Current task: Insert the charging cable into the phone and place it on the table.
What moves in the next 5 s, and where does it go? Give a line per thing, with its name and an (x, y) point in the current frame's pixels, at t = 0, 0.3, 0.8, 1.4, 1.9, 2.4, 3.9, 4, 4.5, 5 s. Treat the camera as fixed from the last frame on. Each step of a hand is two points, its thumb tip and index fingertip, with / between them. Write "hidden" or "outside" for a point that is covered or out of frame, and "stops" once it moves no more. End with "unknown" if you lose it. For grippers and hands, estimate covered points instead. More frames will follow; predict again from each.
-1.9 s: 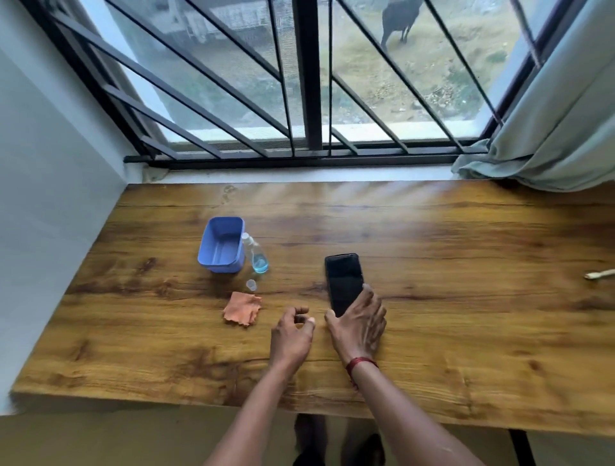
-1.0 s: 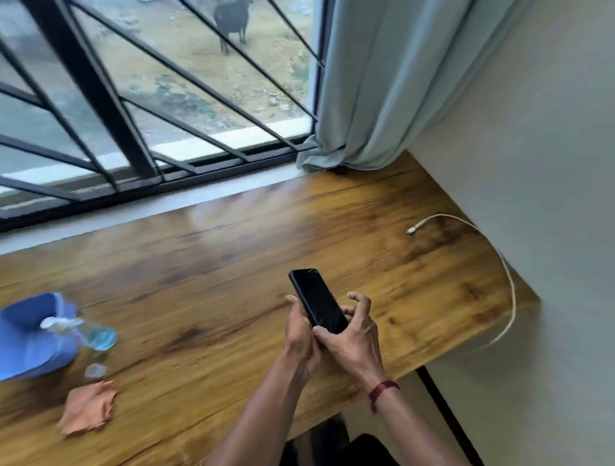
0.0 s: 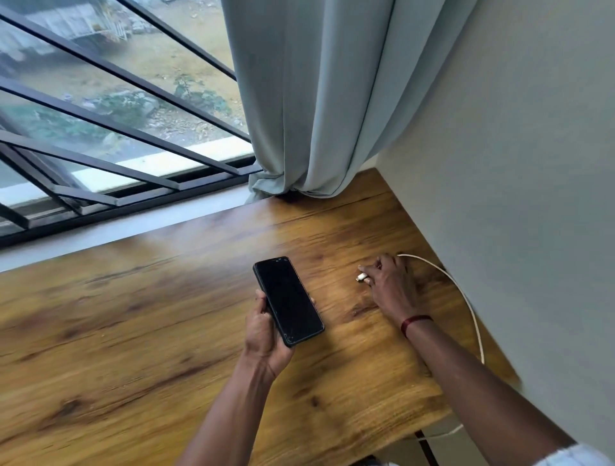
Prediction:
black smartphone: (288, 300) (281, 297) (271, 300) (268, 310) (276, 313) (275, 321) (293, 337) (300, 337) (337, 329) (345, 311)
white charging cable: (465, 298) (467, 304) (313, 365) (308, 418) (314, 417) (313, 434) outside outside (418, 420) (426, 391)
left hand: (263, 287)/(297, 282) (254, 285)/(289, 280) (243, 291)/(282, 287) (235, 303)/(281, 296) (239, 307)/(287, 300) (243, 314)/(290, 308) (246, 299)/(275, 311) (253, 301)/(274, 316) (292, 325)/(305, 328) (305, 321)/(311, 324)
right hand: (370, 284)/(362, 272) (366, 292)/(358, 284) (302, 377)/(305, 371) (285, 384)/(294, 380) (294, 384)/(318, 378) (291, 391)/(311, 383) (291, 391)/(341, 330) (304, 391)/(342, 329) (364, 363)/(364, 300) (378, 327)/(362, 280)

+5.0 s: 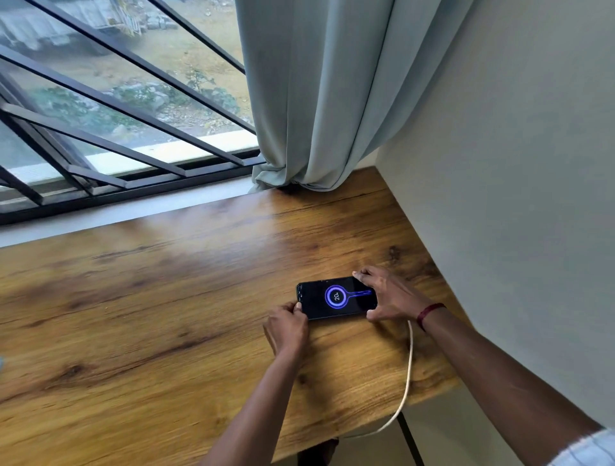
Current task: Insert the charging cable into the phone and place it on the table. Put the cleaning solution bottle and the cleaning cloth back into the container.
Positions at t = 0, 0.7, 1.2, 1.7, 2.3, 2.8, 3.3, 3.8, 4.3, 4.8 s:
black smartphone: (336, 297) (337, 299) (337, 297) (334, 291) (333, 288) (332, 287) (332, 287) (331, 287) (336, 282) (336, 282)
white charging cable: (408, 375) (417, 353) (436, 324) (434, 273) (455, 299) (474, 321) (473, 318) (465, 321) stops
left hand: (297, 304)/(303, 308) (322, 311)/(298, 280) (328, 316)/(302, 277) (327, 311)/(297, 276) (326, 310)/(295, 274) (326, 311)/(294, 277) (326, 311)/(295, 276) (322, 313)/(290, 274) (268, 319)/(243, 289) (91, 422)/(73, 388)
right hand: (366, 314)/(355, 269) (398, 335)/(419, 318) (441, 335)/(440, 331) (444, 285)/(444, 285) (452, 321)/(460, 317) (479, 361)/(479, 350) (479, 355)/(481, 347) (413, 322)/(418, 311) (312, 303)/(323, 279) (137, 398)/(140, 370)

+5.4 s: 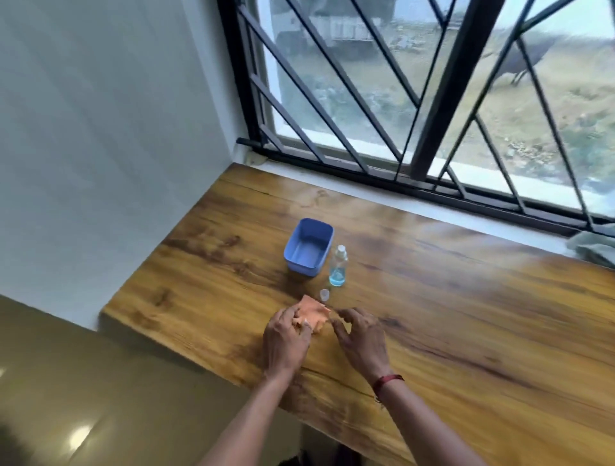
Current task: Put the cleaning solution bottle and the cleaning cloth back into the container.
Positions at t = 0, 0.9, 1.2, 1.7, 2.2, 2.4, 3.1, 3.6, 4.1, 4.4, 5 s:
small spray bottle of blue solution: (338, 267) (339, 265) (340, 261) (334, 259) (334, 263) (334, 262) (356, 244) (309, 216) (299, 218) (297, 216) (291, 211)
small clear bottle cap: (324, 295) (351, 275) (358, 244) (340, 242) (335, 245) (336, 246) (373, 226) (314, 195) (297, 201) (295, 195) (287, 192)
orange cleaning cloth: (311, 313) (322, 326) (322, 326) (322, 326) (322, 326) (322, 326) (322, 326) (322, 326) (322, 326) (322, 326) (315, 320)
left hand: (305, 326)/(299, 310) (334, 266)/(326, 242) (348, 270)/(336, 247) (351, 260)/(337, 249) (348, 263)/(336, 250) (348, 264)/(337, 250) (284, 243)/(282, 235) (285, 248)/(285, 241) (285, 248)/(285, 241) (286, 246)/(285, 242) (303, 299)/(299, 292)
right hand: (334, 321)/(336, 313) (350, 278)/(355, 273) (358, 244)/(362, 236) (340, 250)/(346, 237) (341, 250)/(341, 250) (338, 256)/(342, 239) (353, 243)/(365, 245) (309, 223)/(316, 215) (302, 229)/(309, 218) (308, 231)/(318, 208) (312, 298)/(315, 292)

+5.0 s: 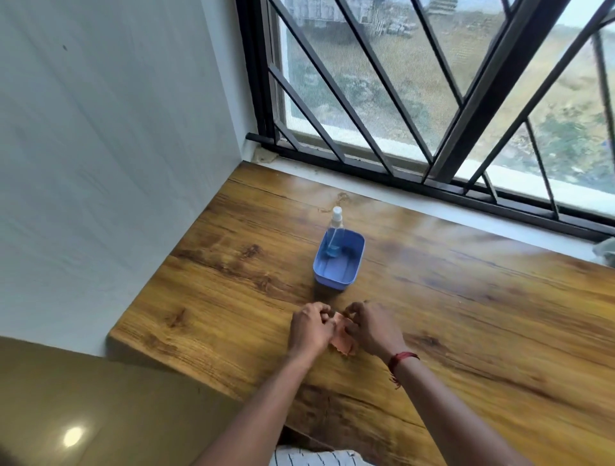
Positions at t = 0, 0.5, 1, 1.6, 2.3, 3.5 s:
orange cleaning cloth: (341, 334) (341, 292) (333, 268) (330, 270) (333, 271) (316, 261)
blue plastic container: (339, 258) (339, 258) (339, 258) (339, 258) (339, 258) (320, 249)
left hand: (336, 318)/(330, 309) (330, 289)/(328, 282) (309, 262)/(307, 262) (312, 262)/(311, 260) (312, 264)/(314, 263) (295, 260)/(298, 258)
right hand: (345, 318)/(346, 309) (355, 284)/(354, 285) (326, 260)/(336, 260) (336, 260)/(336, 259) (340, 257)/(334, 254) (330, 261)/(344, 250)

